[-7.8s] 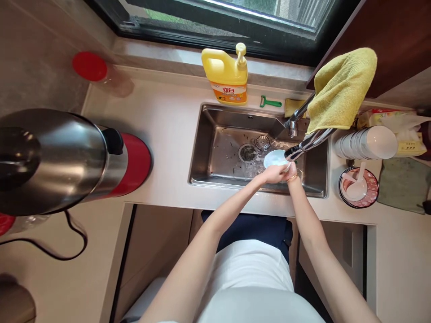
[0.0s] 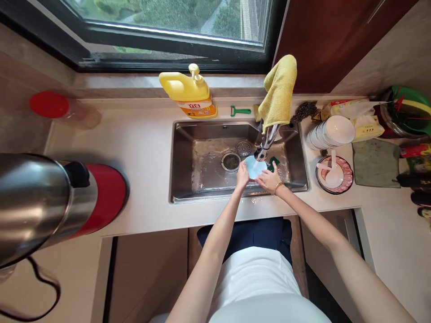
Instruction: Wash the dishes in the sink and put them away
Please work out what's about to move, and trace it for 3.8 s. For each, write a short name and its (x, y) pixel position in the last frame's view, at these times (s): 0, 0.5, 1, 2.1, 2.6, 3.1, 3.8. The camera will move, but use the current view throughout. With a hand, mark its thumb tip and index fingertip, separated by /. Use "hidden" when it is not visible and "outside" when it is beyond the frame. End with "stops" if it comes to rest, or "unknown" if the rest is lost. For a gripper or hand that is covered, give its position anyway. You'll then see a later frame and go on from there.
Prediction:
light blue bowl: (255, 167) (231, 155) (239, 166) (314, 174) (336, 181) stops
left hand: (244, 162)/(247, 160) (227, 165)/(229, 150) (229, 167)/(229, 162) (262, 185)/(265, 183) (246, 184)/(250, 183) (209, 187)/(212, 186) (204, 194)/(210, 190)
right hand: (254, 180)/(256, 183) (267, 155)/(265, 148) (269, 129)/(263, 131) (305, 177)/(306, 172) (301, 171)/(301, 171) (237, 175)/(238, 176) (231, 172)/(232, 171)

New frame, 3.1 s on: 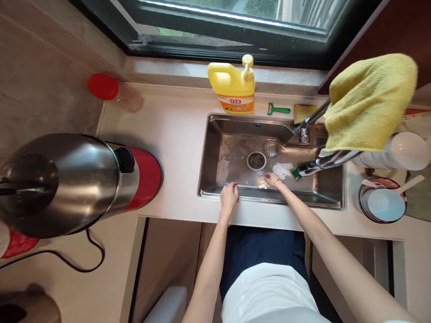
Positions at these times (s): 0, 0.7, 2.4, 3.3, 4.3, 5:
right hand: (263, 176)/(264, 177) (254, 170)/(255, 170) (258, 164)/(258, 164) unknown

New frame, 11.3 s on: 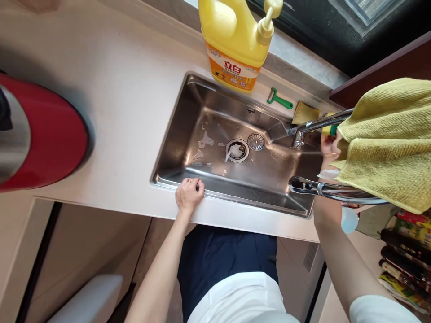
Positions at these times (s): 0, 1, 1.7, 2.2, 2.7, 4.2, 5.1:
white wet wipe: (234, 152) (234, 152) (234, 152) (237, 150) (241, 141) (202, 145) (249, 157)
round metal drain strainer lid: (255, 142) (255, 141) (276, 156) stops

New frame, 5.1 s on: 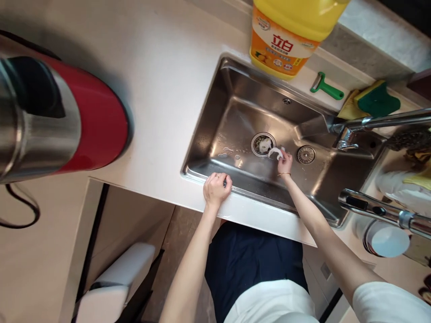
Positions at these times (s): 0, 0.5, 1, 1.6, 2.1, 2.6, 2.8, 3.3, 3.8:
white wet wipe: (275, 153) (286, 187) (231, 170) (261, 147) stops
left hand: (227, 177)/(229, 182) (228, 177)/(229, 178) (227, 177)/(227, 163) (228, 177)/(228, 167) (228, 177)/(229, 169) (229, 177)/(230, 170) stops
right hand: (280, 159)/(279, 153) (294, 173)/(296, 176) (240, 166)/(236, 165) (259, 151)/(259, 146) (255, 152)/(256, 150) (252, 147)/(255, 150) (259, 148)/(258, 147) (262, 145)/(262, 144) (263, 145)/(262, 144)

